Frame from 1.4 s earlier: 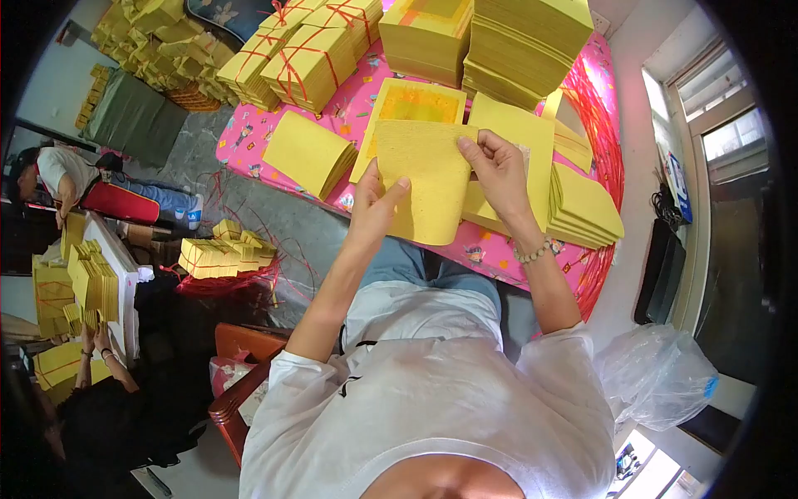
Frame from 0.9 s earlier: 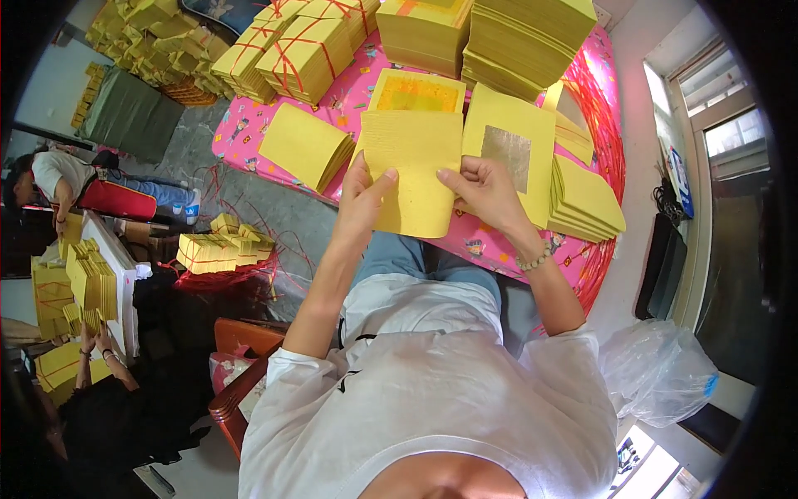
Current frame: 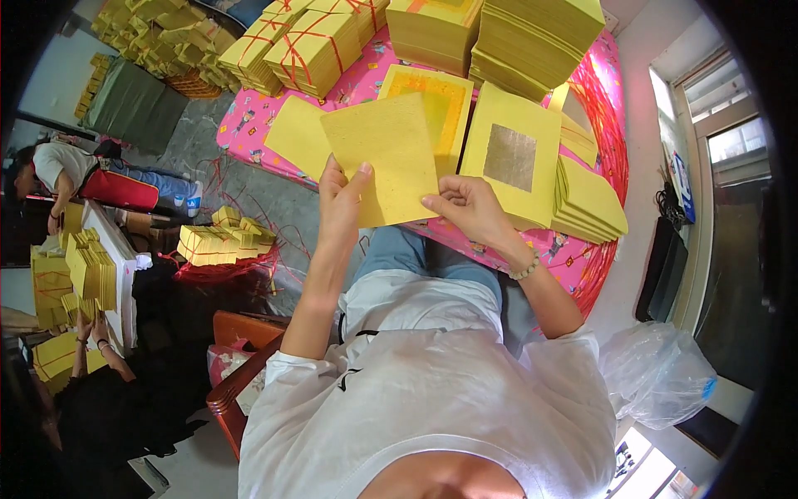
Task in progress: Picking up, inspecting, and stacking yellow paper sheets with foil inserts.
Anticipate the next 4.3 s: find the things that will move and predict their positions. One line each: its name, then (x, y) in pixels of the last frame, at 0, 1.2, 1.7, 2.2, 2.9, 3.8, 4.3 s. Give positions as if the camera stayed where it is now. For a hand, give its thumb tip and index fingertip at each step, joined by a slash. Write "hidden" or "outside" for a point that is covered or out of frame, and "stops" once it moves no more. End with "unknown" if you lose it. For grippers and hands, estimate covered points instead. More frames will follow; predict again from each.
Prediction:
bunch of yellow paper sheets with gold and orange foil: (384, 160) (305, 133) (308, 134) (311, 135) (303, 136) stops
bunch of yellow paper sheets with gold and orange foil: (436, 112) (436, 112) (436, 112) (436, 112) (436, 112) (417, 121) (418, 121)
left hand: (371, 164)/(366, 141) (291, 147)/(290, 139) (301, 143)/(296, 140) (307, 145)/(285, 144) (291, 151)/(254, 152) (375, 167)/(375, 160) (375, 168)/(375, 160)
right hand: (427, 200)/(429, 205) (334, 112)/(344, 114) (328, 117)/(336, 110) (333, 120)/(341, 109) (424, 186)/(431, 168) (429, 170)/(434, 170) (428, 169)/(435, 171)

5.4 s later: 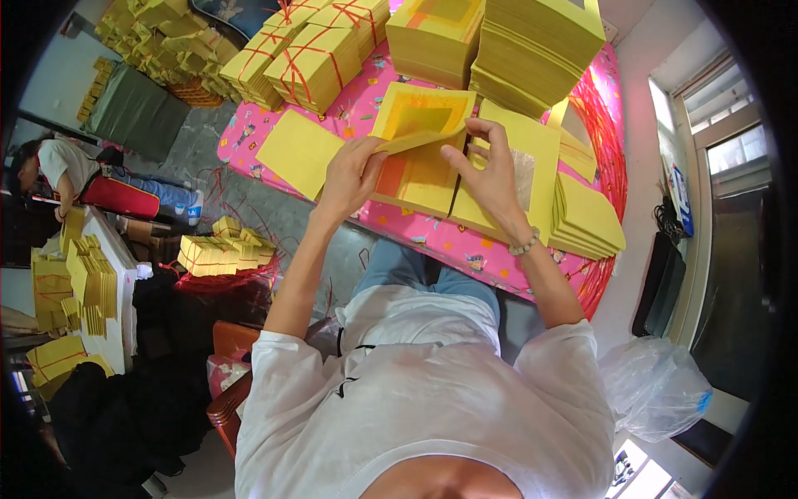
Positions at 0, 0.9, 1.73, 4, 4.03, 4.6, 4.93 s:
bunch of yellow paper sheets with gold and orange foil: (423, 122) (421, 142) (443, 139) (440, 144) (439, 144) (447, 151) (447, 154)
left hand: (382, 157)/(385, 144) (401, 160)/(388, 125) (425, 136)/(427, 121) (433, 133)/(429, 129) (432, 133)/(428, 129) (431, 153)/(420, 119) (430, 160)/(414, 124)
right hand: (440, 155)/(465, 125) (423, 175)/(431, 129) (452, 134)/(454, 117) (453, 122)/(442, 130) (453, 122)/(442, 129) (460, 151)/(454, 139) (459, 153)/(455, 141)

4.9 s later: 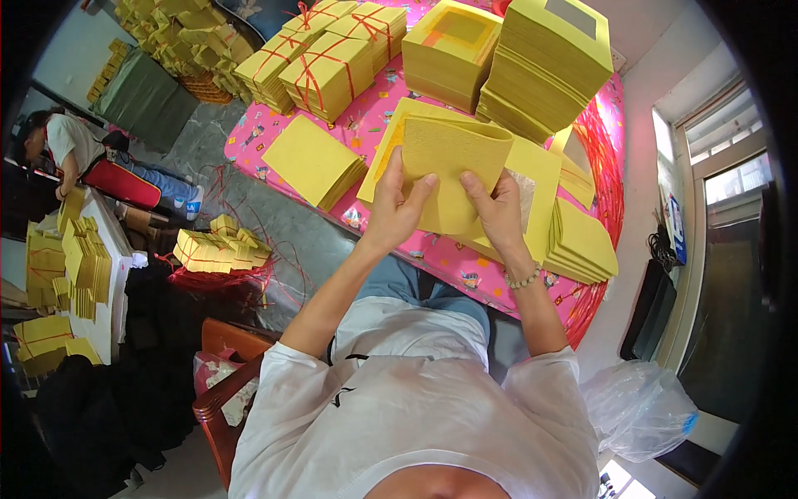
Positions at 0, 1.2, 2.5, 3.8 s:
bunch of yellow paper sheets with gold and orange foil: (451, 173) (423, 207) (406, 206) (300, 167)
left hand: (435, 177)/(423, 141) (408, 195)/(407, 162) (388, 199)/(381, 162) (301, 170)/(295, 155)
right hand: (463, 173)/(460, 161) (445, 195)/(440, 200) (439, 193)/(435, 205) (344, 160)/(351, 163)

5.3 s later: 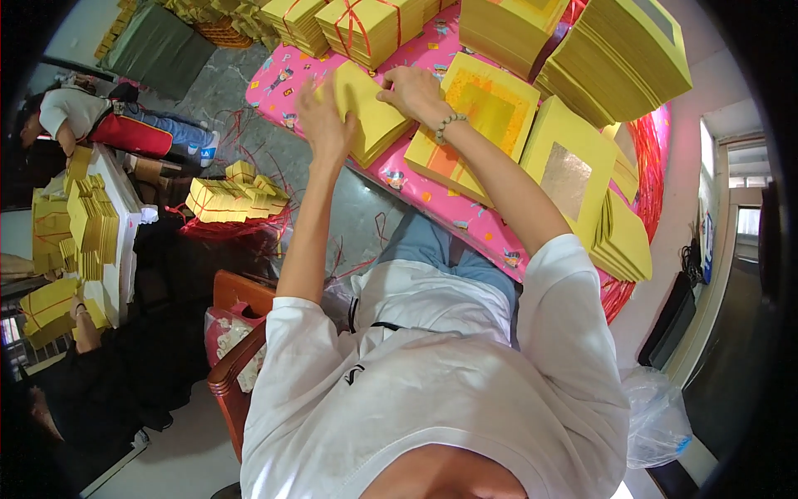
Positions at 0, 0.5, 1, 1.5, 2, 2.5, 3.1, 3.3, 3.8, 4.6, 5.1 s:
bunch of yellow paper sheets with gold and orange foil: (480, 121) (480, 121) (480, 121) (480, 121) (484, 129) (484, 132) (485, 131) (485, 131) (495, 122) (503, 129) (502, 128)
left hand: (347, 111)/(327, 75) (386, 104)/(371, 78) (378, 100)/(365, 73) (378, 115)/(372, 90) (424, 170)/(432, 150) (425, 158)/(426, 152) (426, 156)/(425, 151) (426, 155)/(425, 152) (452, 155)/(459, 140) (457, 139)/(459, 113) (474, 130)/(467, 91)
right hand: (380, 97)/(389, 90) (396, 85)/(397, 77) (481, 148)/(480, 139) (488, 187)/(492, 172) (485, 185)/(491, 180) (484, 189)/(493, 180) (485, 180)/(494, 179) (485, 179)/(494, 179) (491, 164)/(502, 157) (486, 171)/(498, 116) (496, 145)/(507, 105)

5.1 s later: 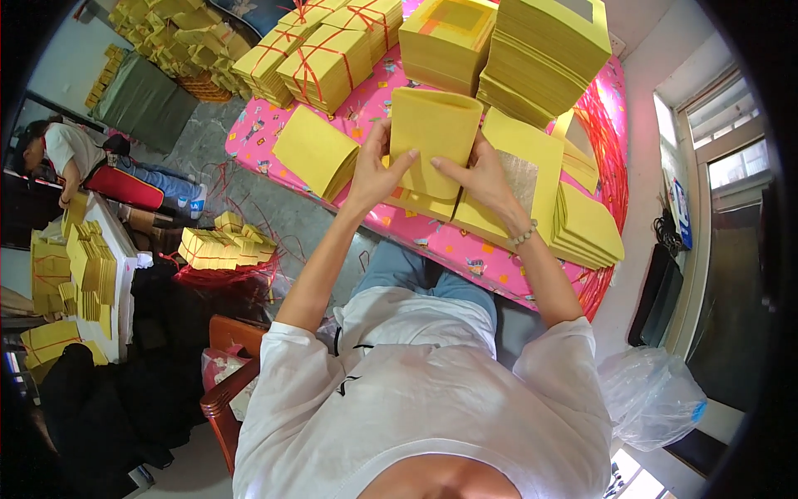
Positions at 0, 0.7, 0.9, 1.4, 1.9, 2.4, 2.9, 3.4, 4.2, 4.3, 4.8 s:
bunch of yellow paper sheets with gold and orange foil: (431, 142) (439, 147) (439, 149) (452, 155) (445, 160) (416, 179) (391, 182) (356, 168) (318, 182) (302, 178) (308, 147)
left hand: (416, 152)/(406, 118) (422, 133)/(428, 124) (424, 134)/(428, 123) (433, 157)/(426, 127) (423, 159)/(417, 129) (402, 170)/(397, 139) (374, 172)/(373, 145) (338, 163)/(336, 143) (297, 180)/(296, 161) (287, 175)/(286, 158) (294, 149)/(292, 146)
right hand: (436, 161)/(444, 124) (449, 145)/(444, 137) (446, 154)/(449, 134) (457, 164)/(458, 143) (460, 154)/(455, 140) (455, 145)/(452, 152) (419, 175)/(417, 179) (386, 184)/(392, 193) (327, 129)/(335, 138) (316, 135)/(326, 143) (323, 126)/(331, 115)

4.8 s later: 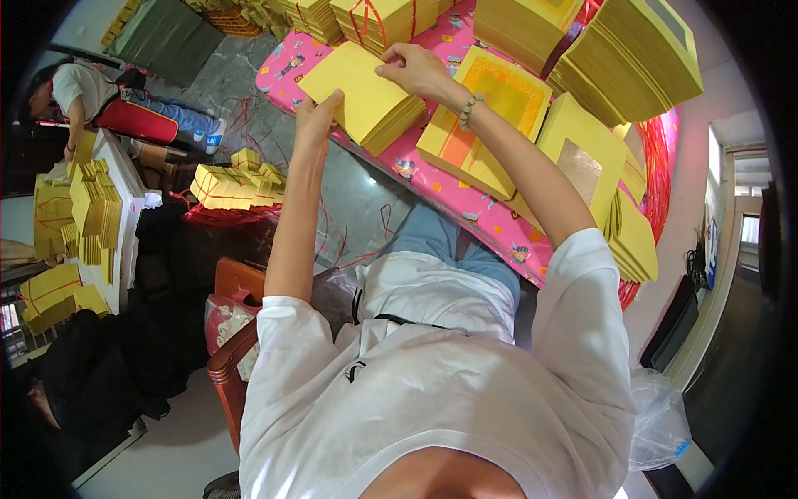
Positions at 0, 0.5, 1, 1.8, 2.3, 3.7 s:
left hand: (339, 92)/(335, 88) (349, 94)/(334, 92) (357, 116)/(350, 111) (379, 127)/(349, 109) (390, 143)/(331, 115) (383, 140)/(351, 112)
right hand: (377, 71)/(386, 61) (386, 78)/(396, 71) (387, 79)/(402, 80) (385, 77)/(399, 80) (382, 76)/(396, 77) (390, 79)/(407, 77)

